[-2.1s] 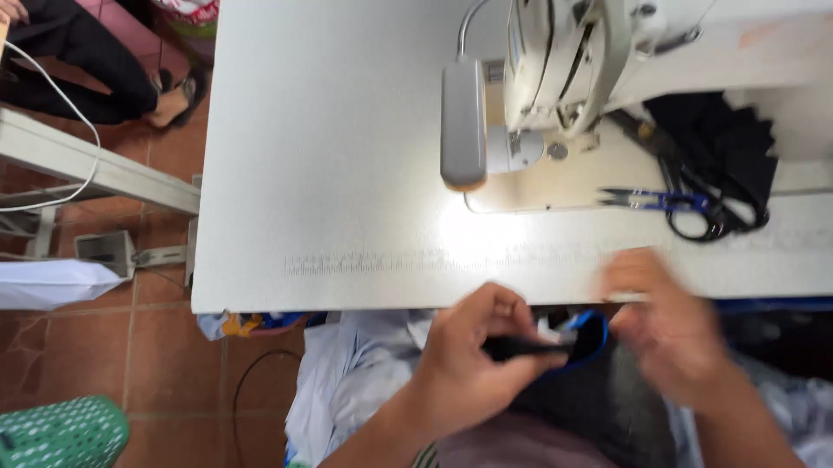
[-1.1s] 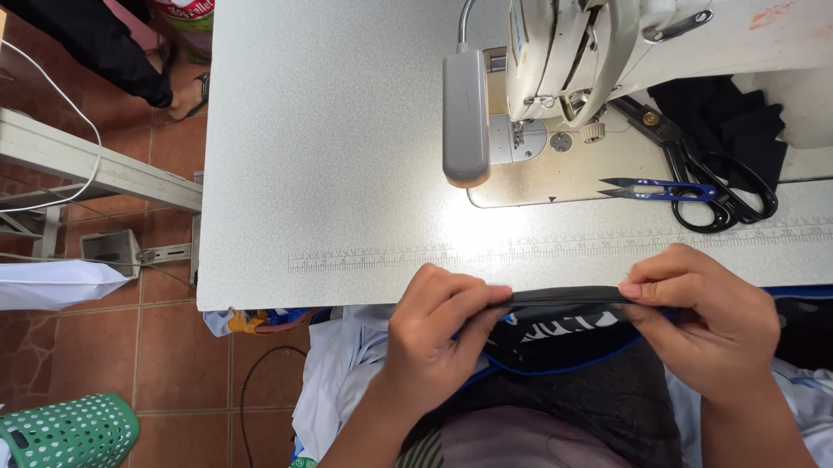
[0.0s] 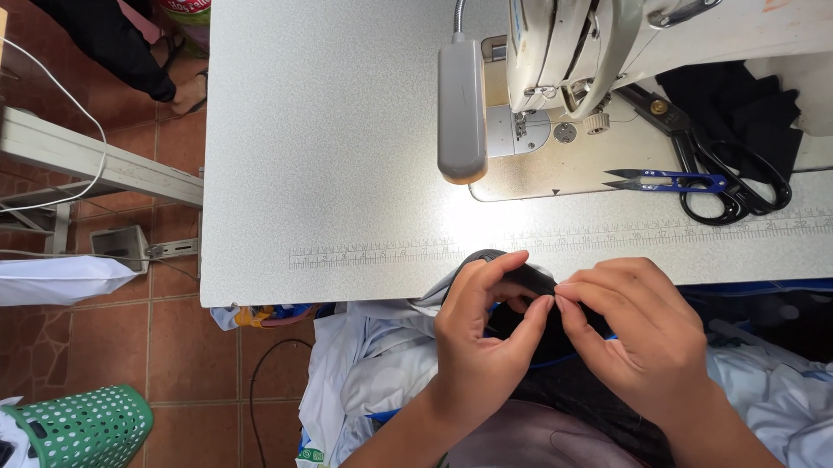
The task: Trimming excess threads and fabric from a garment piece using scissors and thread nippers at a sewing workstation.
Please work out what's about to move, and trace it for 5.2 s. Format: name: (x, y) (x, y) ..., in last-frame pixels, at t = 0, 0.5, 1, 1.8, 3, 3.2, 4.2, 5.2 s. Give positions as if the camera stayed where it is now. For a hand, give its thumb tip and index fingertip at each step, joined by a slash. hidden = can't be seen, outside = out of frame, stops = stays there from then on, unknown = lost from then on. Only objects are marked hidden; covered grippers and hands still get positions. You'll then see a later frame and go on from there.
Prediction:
black garment with blue trim: (536, 299) (536, 301) (549, 319) (523, 322) (535, 310) (553, 313) (536, 282) (515, 286)
left hand: (543, 296)/(525, 260) (543, 304)/(500, 236) (544, 300)/(493, 226) (507, 297)/(506, 288) (508, 283)/(525, 275) (522, 293)/(521, 274) (478, 255)/(441, 272) (511, 262)/(484, 247)
right hand: (560, 295)/(565, 293) (559, 302)/(560, 299) (558, 301)/(560, 287) (554, 296)/(554, 304) (572, 286)/(564, 260) (584, 260)/(579, 248) (596, 249)/(592, 256) (553, 264)/(550, 260)

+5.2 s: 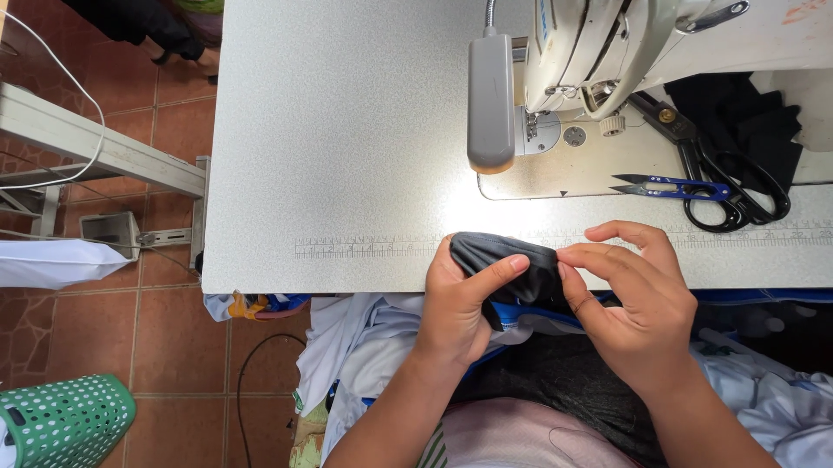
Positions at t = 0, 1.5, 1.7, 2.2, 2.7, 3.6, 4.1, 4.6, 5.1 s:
black garment with blue trim: (527, 283) (538, 300) (538, 301) (541, 293) (551, 288) (540, 287) (544, 284) stops
left hand: (524, 260)/(496, 244) (571, 322)/(518, 281) (572, 326)/(518, 284) (546, 279)/(500, 266) (491, 250)/(504, 244) (530, 279)/(487, 212) (542, 295)/(508, 235) (544, 299)/(525, 236) (547, 297)/(515, 230)
right hand: (566, 263)/(563, 258) (580, 327)/(587, 332) (587, 317)/(618, 342) (580, 294)/(570, 295) (606, 275)/(598, 277) (553, 311)/(564, 300) (565, 295)/(569, 277) (569, 305)/(571, 307) (576, 297)/(570, 290)

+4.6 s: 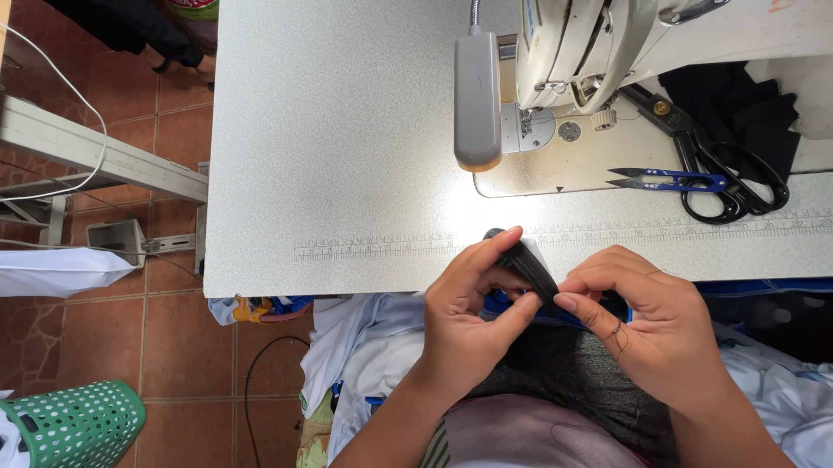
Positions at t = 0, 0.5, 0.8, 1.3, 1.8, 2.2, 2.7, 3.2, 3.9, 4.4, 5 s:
black garment with blue trim: (536, 279) (540, 278) (542, 277) (546, 285) (550, 287) (561, 303) (543, 324) (539, 298) (562, 309) (551, 322) (540, 301)
left hand: (538, 295)/(516, 233) (540, 293)/(508, 226) (543, 297)/(510, 227) (545, 299)/(518, 237) (552, 306)/(536, 241) (560, 315)/(543, 243) (520, 336)/(505, 293) (522, 292)/(529, 263) (477, 305)/(501, 288) (455, 313)/(471, 308) (539, 303)/(476, 271)
right hand: (563, 300)/(565, 302) (570, 292)/(564, 286) (572, 291)/(571, 285) (604, 282)/(597, 295) (581, 315)/(587, 318) (612, 298)/(589, 296) (656, 213)/(634, 217) (563, 317)/(562, 287) (642, 286)/(643, 277) (641, 302)/(643, 299) (625, 312)/(603, 323)

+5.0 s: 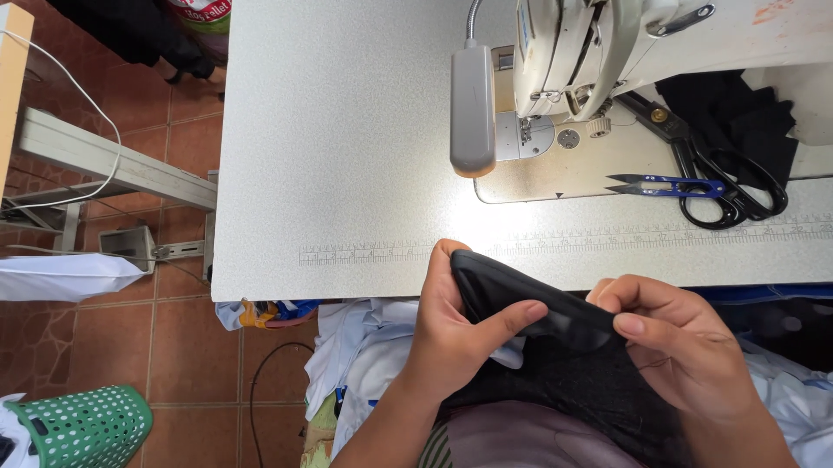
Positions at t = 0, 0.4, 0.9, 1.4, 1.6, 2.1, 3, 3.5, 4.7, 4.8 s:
black garment with blue trim: (540, 306) (532, 289) (526, 292) (530, 295) (532, 297) (534, 301) (529, 327) (518, 302) (527, 302) (528, 300)
left hand: (538, 307)/(477, 276) (536, 286)/(490, 263) (559, 300)/(492, 273) (565, 309)/(495, 279) (565, 311)/(499, 278) (569, 314)/(500, 281) (560, 352)/(511, 310) (511, 286)/(469, 270) (474, 275)/(485, 262) (472, 279)/(483, 255)
right hand: (625, 316)/(603, 327) (582, 289)/(575, 282) (589, 290)/(593, 297) (585, 298)/(587, 295) (609, 294)/(605, 295) (605, 298)/(606, 312) (724, 176)/(740, 212) (576, 308)/(559, 311) (579, 328)/(574, 327) (570, 331)/(570, 335)

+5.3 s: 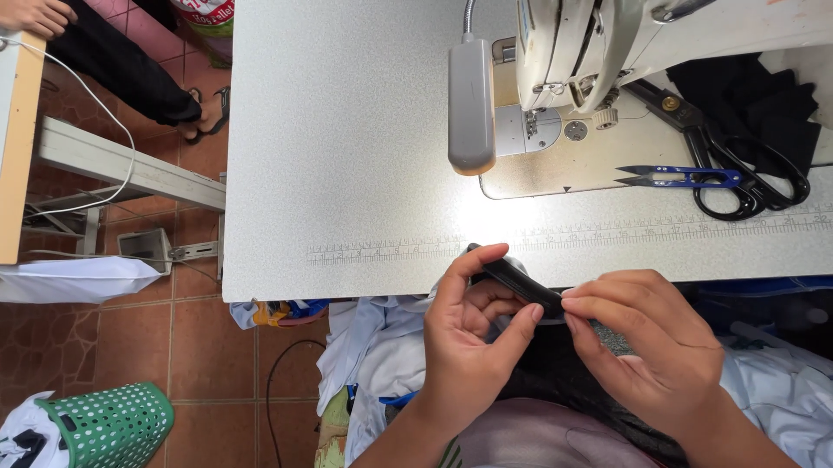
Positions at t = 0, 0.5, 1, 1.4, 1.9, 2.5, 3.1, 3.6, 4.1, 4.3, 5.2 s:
black garment with blue trim: (531, 291) (542, 292) (555, 306) (549, 293) (551, 291) (553, 293) (553, 298) (566, 344) (537, 318) (534, 303) (581, 308)
left hand: (538, 310)/(508, 251) (548, 313)/(511, 244) (548, 295)/(564, 283) (535, 291)/(530, 254) (560, 307)/(541, 263) (562, 310)/(509, 247) (574, 318)/(547, 254) (563, 345)/(542, 254) (514, 308)/(537, 287) (513, 298)/(537, 276) (514, 333)/(521, 331)
right hand: (569, 310)/(568, 307) (560, 326)/(573, 331) (582, 303)/(578, 304) (577, 310)/(575, 291) (572, 295)/(578, 296) (590, 304)/(593, 314) (572, 315)/(575, 316) (604, 333)/(596, 343) (546, 369)/(577, 318) (554, 315)/(570, 308) (642, 280)/(638, 274)

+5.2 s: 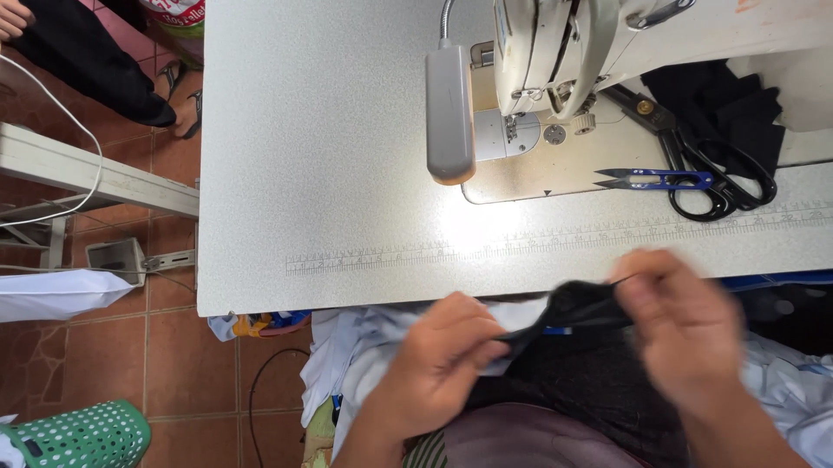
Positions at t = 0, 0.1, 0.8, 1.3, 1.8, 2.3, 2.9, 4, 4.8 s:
black garment with blue trim: (566, 316) (569, 311) (517, 297) (508, 301) (513, 307) (514, 314) (515, 361) (527, 317) (531, 321)
left hand: (501, 345)/(508, 342) (467, 315)/(472, 328) (516, 290)/(473, 289) (540, 304)/(487, 298) (546, 312)/(492, 305) (542, 317)/(494, 316) (554, 377)/(509, 350) (470, 302)/(480, 284) (505, 321)/(504, 297)
right hand: (625, 285)/(620, 279) (682, 262)/(672, 257) (586, 284)/(581, 283) (559, 283)/(565, 295) (638, 316)/(638, 324) (576, 311)/(582, 320) (618, 278)/(605, 272) (571, 331)/(576, 331) (558, 338)/(566, 341)

